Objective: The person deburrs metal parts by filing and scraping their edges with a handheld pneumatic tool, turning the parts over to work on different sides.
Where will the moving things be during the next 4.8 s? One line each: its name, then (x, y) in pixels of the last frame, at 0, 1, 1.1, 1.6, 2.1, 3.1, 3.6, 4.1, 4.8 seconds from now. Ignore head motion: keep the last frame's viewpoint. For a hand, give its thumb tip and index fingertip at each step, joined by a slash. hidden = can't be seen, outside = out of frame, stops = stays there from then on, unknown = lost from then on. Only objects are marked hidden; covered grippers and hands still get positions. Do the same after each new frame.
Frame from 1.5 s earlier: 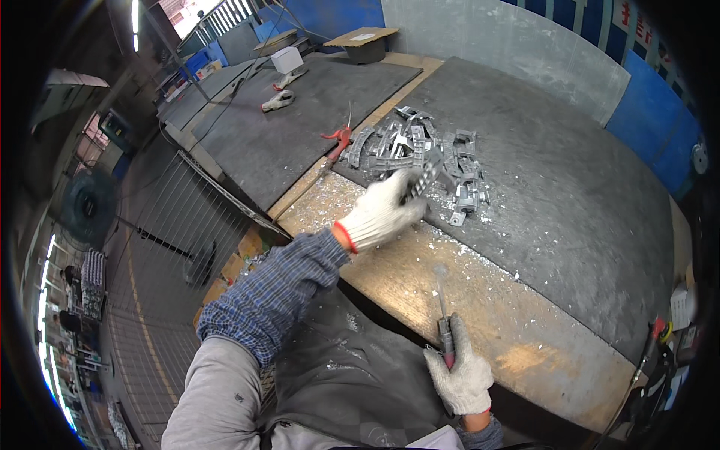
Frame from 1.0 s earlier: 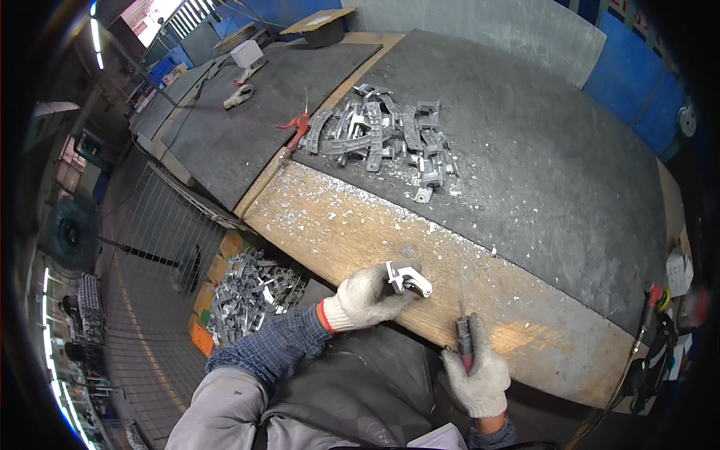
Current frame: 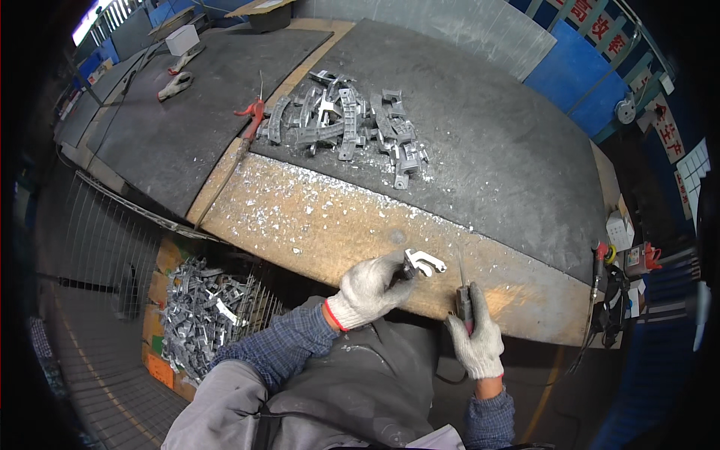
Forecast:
curved silver metal bracket: (422, 262) (420, 265) (399, 264) (365, 323) (367, 326) (371, 326) (330, 361) (339, 357) (347, 361)
handheld pneumatic filing tool: (465, 304) (457, 315) (455, 320) (418, 347) (402, 357) (419, 337) (380, 378) (384, 385) (377, 387)
left hand: (410, 282)/(417, 263) (408, 288)/(410, 257) (407, 290)/(409, 267) (378, 331)/(381, 331) (356, 305)/(385, 318) (363, 304)/(386, 317) (353, 345)/(360, 366) (353, 346)/(352, 364) (365, 349)/(369, 367)
right hand: (447, 324)/(475, 290) (444, 337)/(467, 300) (441, 341)/(466, 303) (407, 371)/(426, 332) (394, 377)/(411, 338) (415, 351)/(421, 319) (389, 397)/(384, 361) (394, 406)/(384, 373) (387, 404)/(377, 374)

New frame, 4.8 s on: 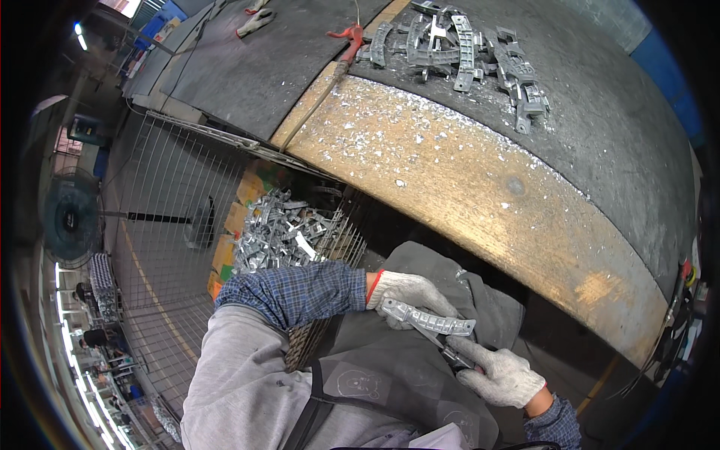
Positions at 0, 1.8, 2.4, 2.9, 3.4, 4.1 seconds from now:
curved silver metal bracket: (428, 321) (419, 327) (438, 266) (438, 267) (442, 268) (444, 319)
handheld pneumatic filing tool: (451, 357) (446, 364) (468, 355) (464, 350) (458, 337) (453, 353)
left hand: (450, 311)/(448, 332) (444, 331)/(442, 331) (422, 237)/(441, 250) (421, 237)/(441, 248) (419, 236)/(454, 256) (450, 296)/(457, 327)
right hand: (457, 378)/(455, 341) (453, 391)/(443, 347) (461, 382)/(476, 336) (457, 374)/(471, 330) (453, 365)/(463, 315) (448, 379)/(452, 331)

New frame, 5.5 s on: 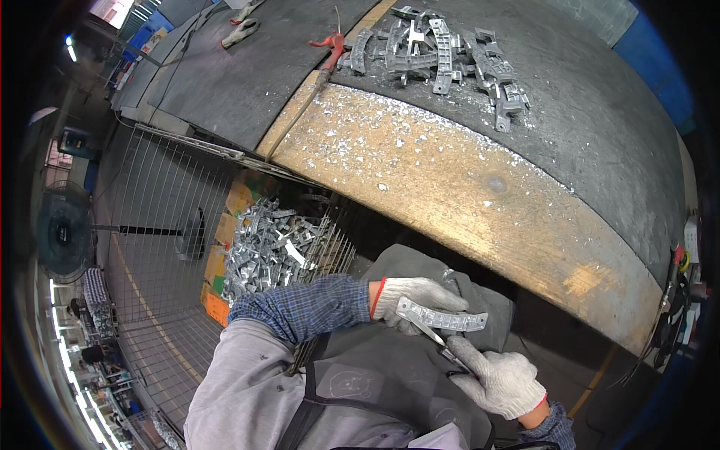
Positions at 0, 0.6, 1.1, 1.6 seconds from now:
left hand: (456, 304)/(453, 328) (453, 280)/(471, 304) (463, 298)/(461, 320) (461, 304)/(458, 319)

